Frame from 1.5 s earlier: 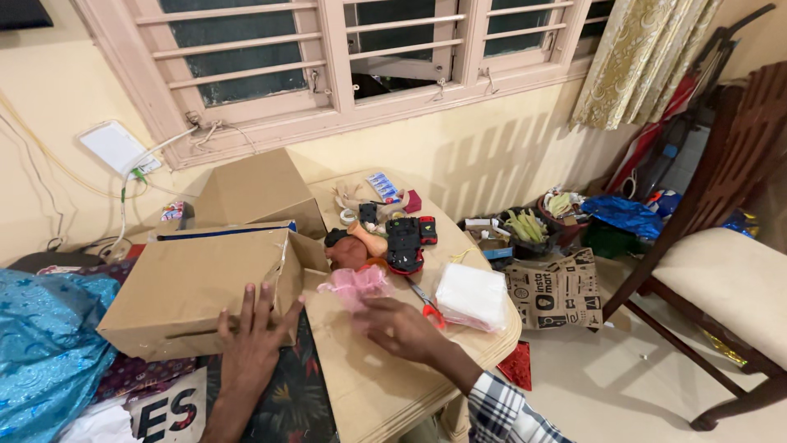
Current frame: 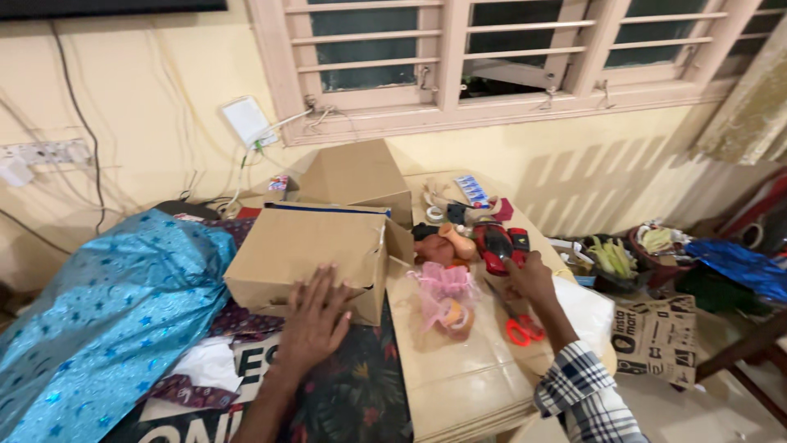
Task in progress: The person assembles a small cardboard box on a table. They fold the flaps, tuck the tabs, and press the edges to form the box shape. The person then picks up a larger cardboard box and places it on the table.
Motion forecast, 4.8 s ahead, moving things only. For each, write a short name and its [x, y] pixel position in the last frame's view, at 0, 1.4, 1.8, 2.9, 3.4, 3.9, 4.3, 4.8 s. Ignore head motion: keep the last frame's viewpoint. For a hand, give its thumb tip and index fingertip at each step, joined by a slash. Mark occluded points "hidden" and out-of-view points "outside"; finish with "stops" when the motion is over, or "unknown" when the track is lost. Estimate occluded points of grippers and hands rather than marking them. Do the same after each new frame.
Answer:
large cardboard box: [314, 258] [185, 198] [104, 205] [232, 232] [259, 229] [281, 232] [283, 230] [262, 220]
pink mesh pouch: [446, 298] [446, 298] [446, 298] [446, 298] [431, 306] [441, 303] stops
left hand: [349, 315]/[347, 278] [177, 261]/[101, 255] [123, 278]/[35, 297] [221, 297]/[161, 289] [243, 295]/[182, 288] [268, 296]/[213, 289] [268, 296]/[215, 288] [254, 280]/[198, 279]
right hand: [506, 262]/[521, 262] [391, 274]/[386, 253] [385, 291]/[381, 275] [386, 276]/[387, 256] [420, 282]/[416, 267] [477, 287]/[493, 255] [477, 288]/[486, 264] [484, 297]/[493, 267]

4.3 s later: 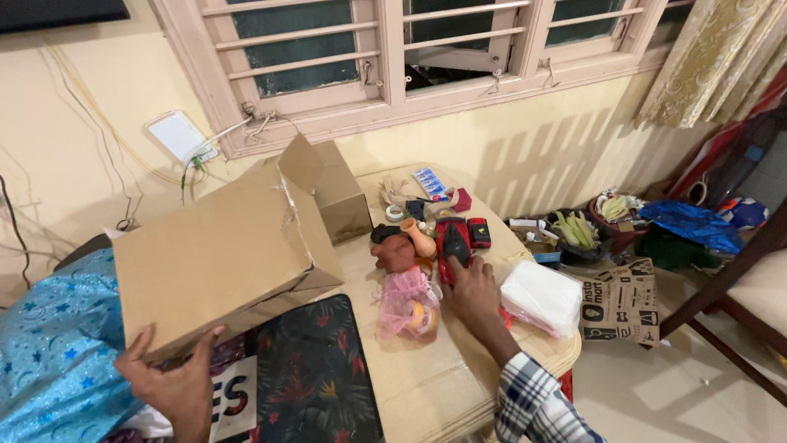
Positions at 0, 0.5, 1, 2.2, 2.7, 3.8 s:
large cardboard box: [224, 256] [198, 248] [123, 260] [75, 258] [69, 255] outside
small cardboard box: [337, 191] [337, 191] [337, 191] [321, 156] [378, 140] [320, 232]
left hand: [216, 331]/[150, 334] [198, 316]/[128, 326] [141, 330]/[50, 351] [63, 358]/outside [61, 361]/outside outside
right hand: [444, 286]/[450, 259] [452, 293]/[457, 262] [416, 262]/[423, 238] [374, 157]/[376, 154] [450, 153]/[452, 153] [266, 309]/[246, 285]

